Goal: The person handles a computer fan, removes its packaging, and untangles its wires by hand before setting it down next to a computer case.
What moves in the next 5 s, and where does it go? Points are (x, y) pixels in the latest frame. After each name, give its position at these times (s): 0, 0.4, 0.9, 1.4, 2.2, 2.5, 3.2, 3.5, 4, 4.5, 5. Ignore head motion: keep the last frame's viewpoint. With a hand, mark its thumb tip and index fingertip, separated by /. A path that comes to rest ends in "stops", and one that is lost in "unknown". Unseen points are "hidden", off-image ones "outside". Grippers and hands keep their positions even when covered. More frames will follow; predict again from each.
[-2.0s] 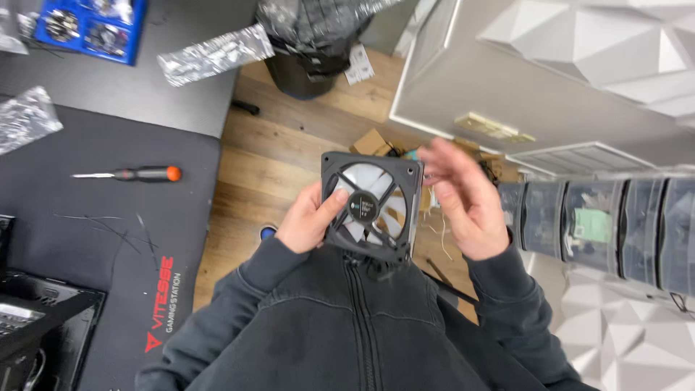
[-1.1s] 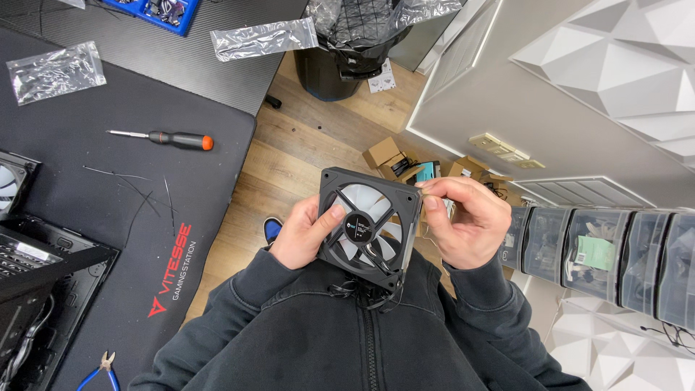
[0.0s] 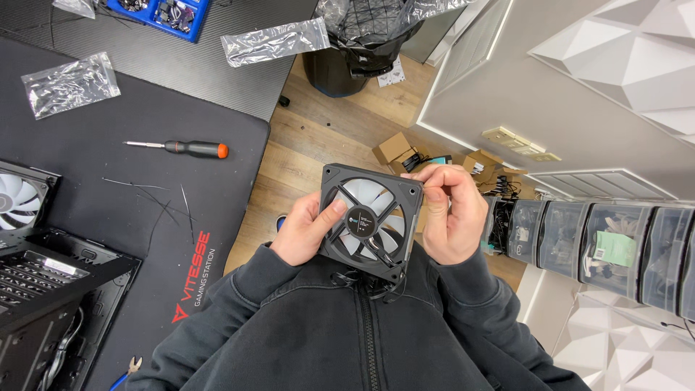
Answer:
black computer fan with white blades and cables: (368, 220) (363, 209) (351, 177) (345, 132) (332, 184) (328, 217) (294, 199) (306, 210) (323, 231) (392, 191) (485, 108)
clear protective film strip: (417, 217) (413, 199) (401, 163) (430, 123) outside hidden hidden hidden hidden hidden hidden
clear protective film strip: hidden hidden hidden hidden hidden hidden (279, 211) (277, 223) (247, 262) (255, 210) hidden
round black label sticker with white back: (361, 220) (355, 210) (346, 178) (341, 133) (330, 187) (328, 221) (320, 214) (316, 210) (334, 228) (403, 190) (493, 106)
left hand: (345, 200)/(347, 213) (340, 185)/(343, 199) (329, 162)/(336, 175) (324, 119)/(333, 136) (312, 184)/(329, 193) (314, 222)/(324, 223) (315, 259)/(260, 203) (297, 280)/(288, 274) (220, 279)/(225, 283) (259, 215)/(258, 218) (346, 51)/(339, 52)
right hand: (434, 182)/(427, 192) (438, 169)/(428, 180) (429, 129)/(425, 140) (473, 85)/(467, 97) outside (411, 31)/(391, 16) (290, 154)/(300, 189) (316, 178)/(314, 213) (333, 206)/(326, 227) (410, 168)/(393, 187) (511, 81)/(487, 112)

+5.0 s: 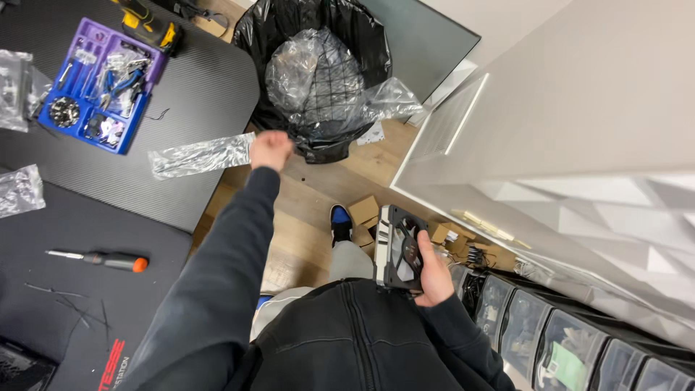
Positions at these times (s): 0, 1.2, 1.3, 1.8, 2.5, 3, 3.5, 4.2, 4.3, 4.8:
black computer fan with white blades and cables: (401, 249) (260, 344) (211, 380) outside outside outside outside outside outside (130, 371)
small round clear protective film: hidden hidden hidden outside outside outside outside outside outside (339, 208)
round black label sticker with white back: (409, 249) (260, 349) outside hidden hidden hidden hidden hidden hidden hidden
left hand: (290, 145)/(284, 144) (249, 385)/(244, 348) outside/(200, 386) outside outside outside outside outside outside outside/(107, 390)
right hand: (424, 231)/(409, 246) (273, 321)/(279, 318) (220, 386)/(223, 355) outside outside outside outside outside outside (348, 213)/(338, 196)

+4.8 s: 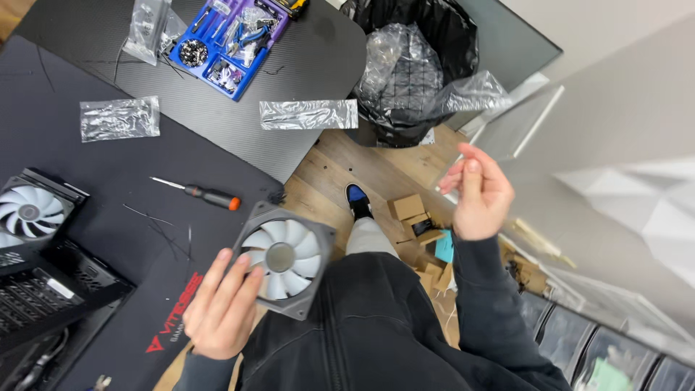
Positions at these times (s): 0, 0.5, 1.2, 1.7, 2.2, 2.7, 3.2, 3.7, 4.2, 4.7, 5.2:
black computer fan with white blades and cables: (280, 258) (279, 207) (262, 201) (214, 278) (173, 388) outside outside outside (170, 389) outside (145, 390)
round black label sticker with white back: hidden hidden hidden (216, 278) outside outside outside outside outside outside outside
left hand: (244, 284)/(259, 271) (267, 230)/(265, 222) (253, 226)/(248, 220) (194, 303)/(198, 282) outside/(98, 384) outside outside/(139, 389) outside/(135, 385) outside/(136, 375) outside/(111, 378) outside/(106, 375)
right hand: (469, 162)/(461, 146) (414, 78)/(410, 83) (421, 81)/(433, 71) (225, 253)/(212, 257) (189, 382)/(205, 378) outside outside outside outside outside outside

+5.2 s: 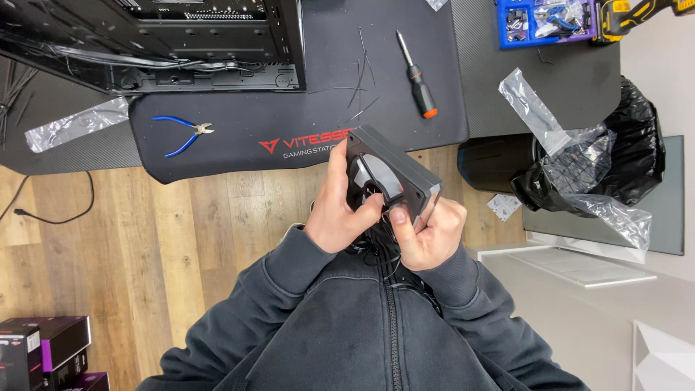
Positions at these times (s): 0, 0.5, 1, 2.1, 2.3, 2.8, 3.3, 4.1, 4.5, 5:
black computer fan with white blades and cables: (389, 176) (397, 179) (394, 171) (402, 167) (395, 174) (392, 178) (394, 180) (405, 190) (405, 190) (413, 206)
round black label sticker with white back: (374, 190) (385, 185) (381, 181) (387, 178) (381, 184) (380, 190) (381, 192) (389, 199) (391, 200) (395, 203)
left hand: (377, 199)/(361, 136) (363, 173)/(354, 148) (383, 190)/(381, 187) (393, 189)/(384, 191) (383, 193)/(378, 200) (386, 204)/(374, 216) (384, 205)/(377, 211) (394, 212)/(392, 208) (392, 212)/(390, 207) (358, 194)/(358, 196)
right hand: (398, 209)/(418, 234) (416, 197)/(418, 215) (394, 197)/(410, 223) (407, 202)/(409, 209) (400, 205)/(410, 223) (400, 210)/(410, 226) (402, 209)/(413, 230) (411, 220)/(417, 236) (405, 220)/(419, 245) (409, 241)/(437, 244)

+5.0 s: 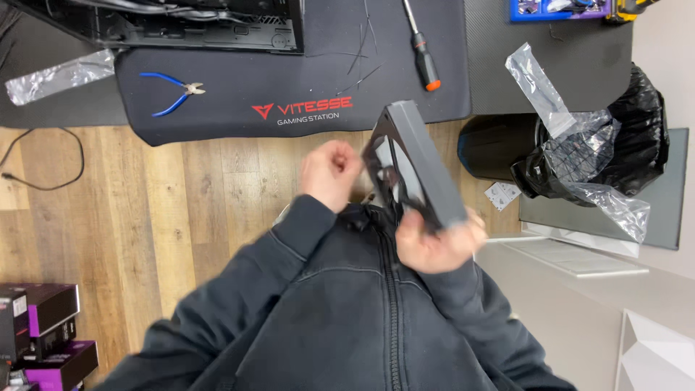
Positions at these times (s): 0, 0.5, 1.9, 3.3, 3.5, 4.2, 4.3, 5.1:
black computer fan with white blades and cables: (413, 168) (416, 158) (416, 162) (536, 168) (580, 181) (641, 245) (647, 255) (668, 234)
round black label sticker with white back: (393, 166) (398, 169) hidden (405, 93) (505, 41) hidden hidden hidden
left hand: (356, 161)/(356, 164) (410, 185)/(395, 182) (335, 151)/(334, 160) (403, 93)/(398, 117) (504, 48)/(501, 64) (607, 146)/(602, 145) (612, 153)/(601, 159) outside
right hand: (406, 205)/(435, 210) (427, 192)/(423, 202) (429, 188)/(435, 216) (549, 184)/(530, 202) (593, 194)/(579, 211) (650, 265)/(644, 280) (654, 275)/(651, 288) (677, 252)/(683, 275)

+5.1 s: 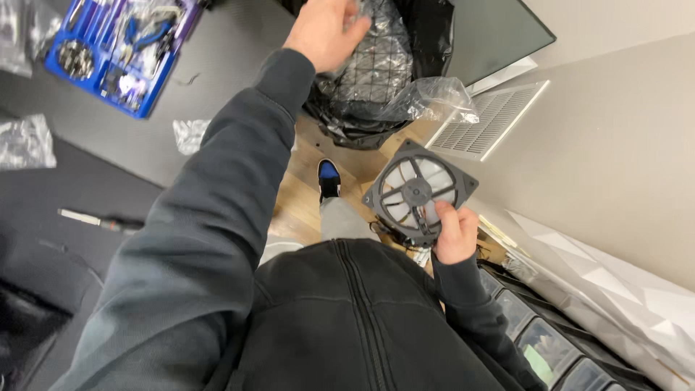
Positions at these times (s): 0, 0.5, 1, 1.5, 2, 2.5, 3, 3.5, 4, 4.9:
black computer fan with white blades and cables: (418, 192) (200, 274) outside outside outside outside outside outside outside outside
left hand: (364, 26)/(359, 2) (173, 268)/(190, 266) outside outside outside outside outside outside outside outside
right hand: (439, 203)/(453, 230) (226, 274)/(210, 271) outside outside outside outside outside outside outside outside

